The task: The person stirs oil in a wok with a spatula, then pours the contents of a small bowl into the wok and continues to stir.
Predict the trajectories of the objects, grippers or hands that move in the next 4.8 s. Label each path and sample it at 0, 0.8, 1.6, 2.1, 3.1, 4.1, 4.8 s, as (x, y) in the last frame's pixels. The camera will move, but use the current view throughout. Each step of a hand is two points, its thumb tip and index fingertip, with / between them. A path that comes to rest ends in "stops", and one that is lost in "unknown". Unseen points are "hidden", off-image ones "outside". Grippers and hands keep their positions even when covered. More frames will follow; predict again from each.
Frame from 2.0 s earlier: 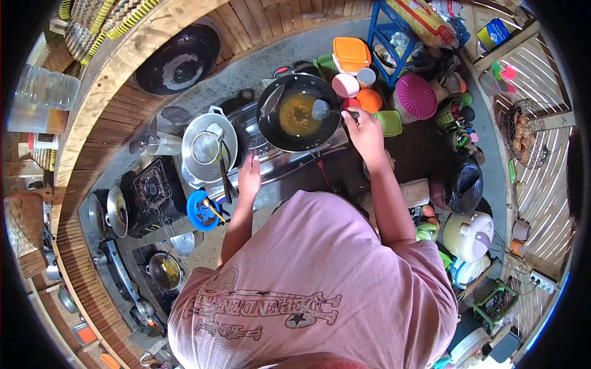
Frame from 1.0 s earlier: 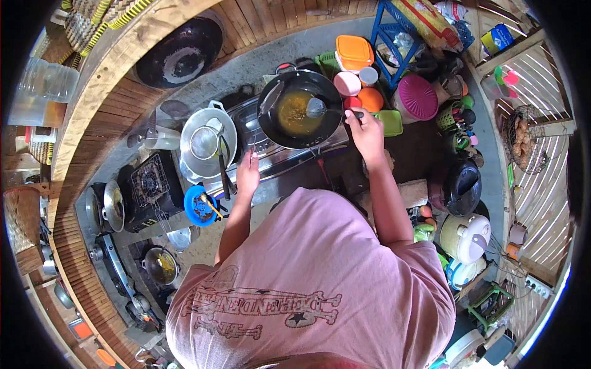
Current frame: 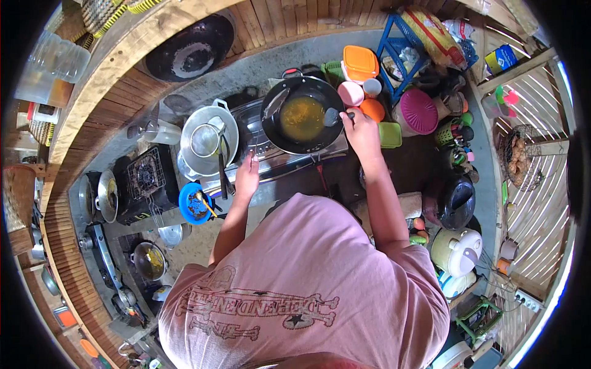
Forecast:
metal spatula with black handle: (339, 116) (338, 118) (332, 116) (340, 115) (318, 110) (328, 110) (301, 133)
left hand: (255, 155)/(252, 150) (256, 155)/(253, 149) (266, 153)/(264, 151) (266, 154)/(265, 151) (265, 153)/(263, 150) (255, 152)/(253, 147) (254, 156)/(252, 150)
right hand: (343, 113)/(349, 111) (352, 122)/(355, 118) (353, 118)/(354, 116) (363, 123)/(363, 120) (338, 113)/(339, 109) (341, 113)/(344, 108) (319, 148)/(316, 141)

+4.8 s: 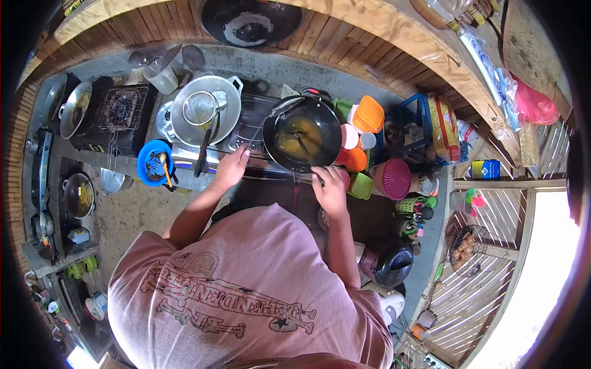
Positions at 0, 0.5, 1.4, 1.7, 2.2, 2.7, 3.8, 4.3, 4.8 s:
metal spatula with black handle: (307, 153) (338, 155) (338, 155) (332, 150) (335, 155) (328, 144) (335, 161) (338, 158) (332, 147)
right hand: (315, 174)/(316, 167) (354, 166)/(354, 163) (348, 154)/(354, 155) (340, 145)/(344, 148) (355, 158)/(355, 159) (348, 156)/(346, 155) (352, 168)/(353, 166) (353, 161)/(352, 160) (351, 159)/(351, 157)

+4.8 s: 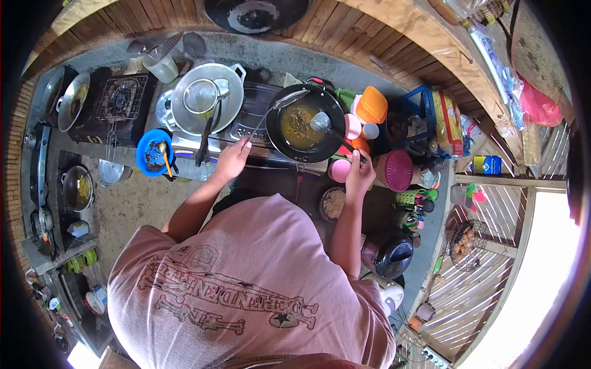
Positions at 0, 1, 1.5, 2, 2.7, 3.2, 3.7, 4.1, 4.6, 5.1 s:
mesh skimmer with steel handle: (273, 107) (276, 107) (274, 112) (287, 117) (291, 115) (287, 119) (287, 117) (289, 113) (283, 113) (283, 117)
left hand: (249, 141)/(248, 135) (250, 142)/(250, 134) (254, 142)/(251, 137) (265, 144)/(263, 140) (264, 146)/(260, 136) (262, 143)/(261, 151) (261, 140)/(263, 149) (261, 142)/(256, 144) (256, 140)/(251, 139) (256, 139)/(261, 146)
right hand: (356, 149)/(356, 147) (355, 149)/(355, 145) (358, 154)/(359, 152) (348, 150)/(345, 147) (347, 159)/(350, 156) (352, 153)/(355, 153) (347, 153)/(351, 149) (346, 157)/(351, 153) (343, 156)/(344, 151) (343, 157)/(346, 155)

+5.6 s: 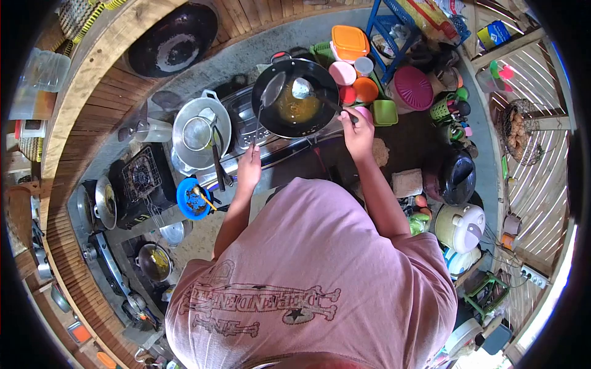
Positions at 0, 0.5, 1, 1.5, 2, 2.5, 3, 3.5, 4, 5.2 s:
metal spatula with black handle: (324, 101) (325, 89) (319, 92) (315, 98) (334, 85) (324, 90) (328, 94) (333, 99) (335, 85) (341, 90)
mesh skimmer with steel handle: (264, 105) (284, 112) (288, 114) (291, 118) (270, 108) (254, 101) (251, 101) (249, 99) (244, 107) (253, 112)
left hand: (256, 146)/(255, 142) (263, 154)/(257, 138) (266, 156)/(261, 140) (267, 155)/(262, 141) (260, 152)/(254, 143) (249, 147)/(248, 141) (246, 145)/(245, 136) (244, 143)/(244, 136) (249, 152)/(247, 146) (258, 158)/(256, 150)
right hand: (343, 112)/(344, 107) (352, 104)/(351, 99) (344, 101)/(344, 97) (334, 106)/(337, 99) (352, 101)/(354, 96) (342, 102)/(343, 98) (355, 119)/(356, 112) (360, 126)/(362, 118) (369, 107)/(367, 99) (372, 107)/(369, 101)

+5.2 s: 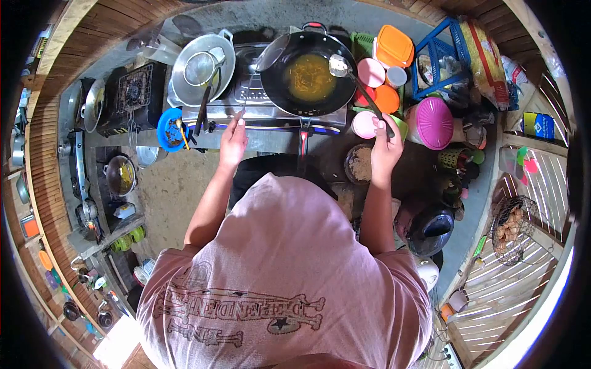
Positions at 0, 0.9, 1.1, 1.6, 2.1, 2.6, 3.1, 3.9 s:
metal spatula with black handle: (358, 88) (360, 90) (361, 89) (363, 84) (366, 80) (368, 71) (359, 92) (338, 92)
right hand: (381, 121)/(382, 113) (380, 121)/(381, 113) (380, 121)/(381, 113) (383, 121)/(384, 113) (386, 124)/(389, 113) (393, 128)/(396, 116) (381, 124)/(382, 116) (354, 117)/(356, 110)

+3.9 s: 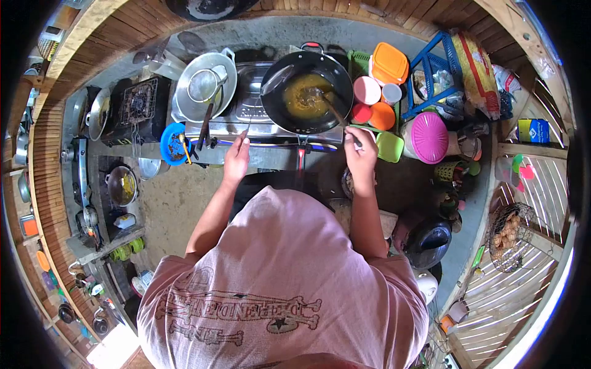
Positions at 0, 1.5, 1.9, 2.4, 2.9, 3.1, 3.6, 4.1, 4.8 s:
metal spatula with black handle: (332, 111) (321, 124) (329, 109) (341, 96) (334, 96) (341, 105) (346, 113) (338, 101) (326, 97)
right hand: (349, 134)/(350, 127) (338, 138)/(344, 131) (342, 127)/(349, 122) (353, 116)/(359, 111) (359, 113)/(359, 111) (371, 123)/(371, 119) (380, 129)/(374, 127) (351, 119)/(353, 114) (352, 129)/(349, 119)

